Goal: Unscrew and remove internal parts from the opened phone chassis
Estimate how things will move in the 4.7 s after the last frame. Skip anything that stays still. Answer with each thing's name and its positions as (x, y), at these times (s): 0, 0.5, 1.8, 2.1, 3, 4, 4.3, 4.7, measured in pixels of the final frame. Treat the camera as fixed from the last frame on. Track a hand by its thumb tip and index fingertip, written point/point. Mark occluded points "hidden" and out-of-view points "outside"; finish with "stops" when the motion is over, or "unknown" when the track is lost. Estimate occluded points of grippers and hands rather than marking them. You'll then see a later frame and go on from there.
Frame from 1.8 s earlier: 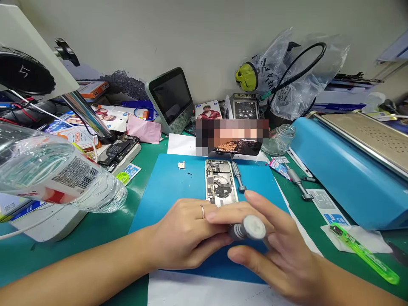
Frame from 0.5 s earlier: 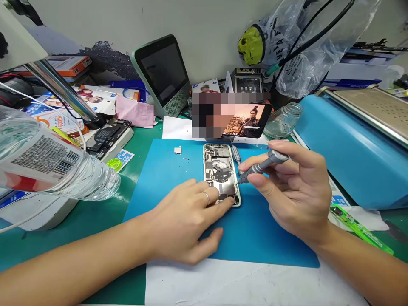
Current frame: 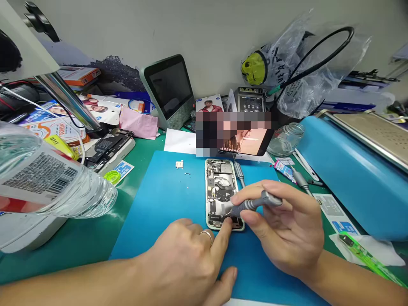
gray precision screwdriver: (252, 204) (248, 199) (240, 200) (241, 203) (238, 202) stops
left hand: (231, 265)/(231, 221) (232, 261)/(232, 220) (231, 268)/(230, 222) (232, 267)/(229, 223) (233, 266)/(230, 221) (229, 265)/(228, 228) (229, 265)/(226, 234) (229, 264)/(227, 232)
right hand: (246, 208)/(267, 182) (242, 207)/(254, 179) (236, 207)/(246, 179) (235, 210)/(243, 183) (234, 209)/(244, 180) (235, 210)/(246, 189) (234, 212)/(242, 192) (236, 212)/(243, 192)

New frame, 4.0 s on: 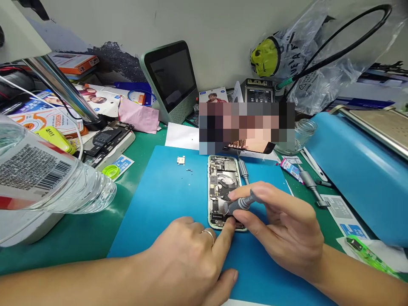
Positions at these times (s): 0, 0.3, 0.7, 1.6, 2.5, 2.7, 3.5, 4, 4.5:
gray precision screwdriver: (244, 202) (242, 207) (244, 205) (244, 205) (246, 205) (247, 203) (248, 203) (251, 203) (255, 201)
left hand: (232, 268)/(231, 229) (231, 268)/(228, 236) (232, 267)/(230, 234) (232, 269)/(231, 230) (233, 269)/(233, 225) (233, 268)/(232, 225) (233, 269)/(231, 225) (233, 269)/(234, 221) (231, 267)/(234, 222)
right hand: (240, 212)/(257, 193) (239, 215)/(254, 197) (241, 215)/(254, 197) (246, 213)/(258, 195) (247, 214)/(259, 191) (244, 214)/(260, 194) (243, 211)/(260, 185) (246, 210)/(266, 184) (249, 207)/(272, 181)

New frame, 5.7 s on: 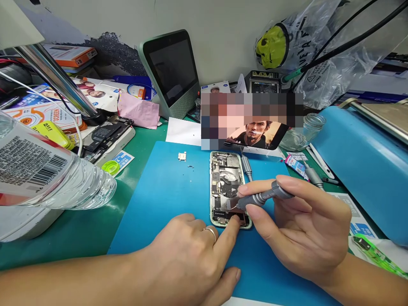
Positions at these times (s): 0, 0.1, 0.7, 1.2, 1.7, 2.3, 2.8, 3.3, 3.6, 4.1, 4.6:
gray precision screwdriver: (259, 198) (260, 198) (262, 201) (262, 202) (263, 201) (264, 200) (265, 200) (267, 200) (270, 202) (279, 202) (318, 173)
left hand: (234, 268)/(239, 219) (235, 269)/(238, 220) (235, 268)/(240, 222) (235, 268)/(239, 222) (235, 268)/(238, 220) (235, 268)/(239, 221) (236, 267)/(239, 222) (244, 271)/(250, 218) (246, 281)/(251, 218) (247, 282)/(252, 223) (249, 272)/(253, 231)
right hand: (252, 205)/(279, 176) (251, 206)/(277, 177) (253, 208)/(275, 179) (254, 207)/(274, 178) (255, 206)/(275, 179) (255, 205)/(278, 176) (256, 203)/(278, 175) (258, 204)/(281, 177) (261, 207)/(289, 179) (266, 205)/(306, 176) (301, 181)/(361, 145)

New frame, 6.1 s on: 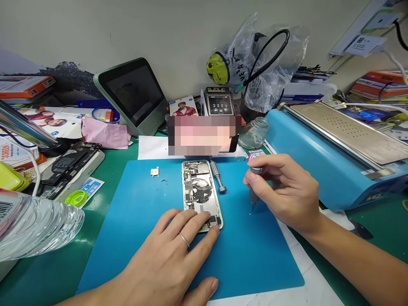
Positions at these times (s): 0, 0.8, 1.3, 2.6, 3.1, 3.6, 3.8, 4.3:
gray precision screwdriver: (254, 182) (298, 150) (291, 156) (237, 195) stops
left hand: (216, 267)/(221, 228) (213, 265)/(221, 229) (224, 297)/(220, 274) unknown
right hand: (249, 174)/(249, 165) (304, 135)/(326, 135) (294, 141)/(313, 133) (243, 188)/(242, 178) (237, 183)/(237, 171) (234, 191)/(237, 171) (234, 194)/(238, 173) (233, 201)/(236, 172)

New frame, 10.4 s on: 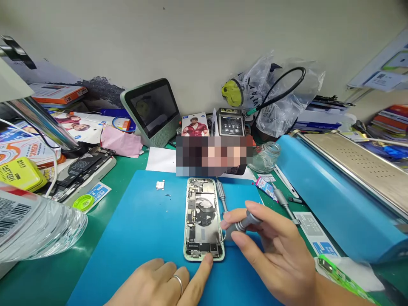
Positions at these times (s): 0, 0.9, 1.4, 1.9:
gray precision screwdriver: (241, 225) (237, 230) (232, 232) (231, 235)
right hand: (239, 237)/(249, 207) (238, 238)/(244, 213) (234, 240)/(238, 219) (236, 241)/(234, 223)

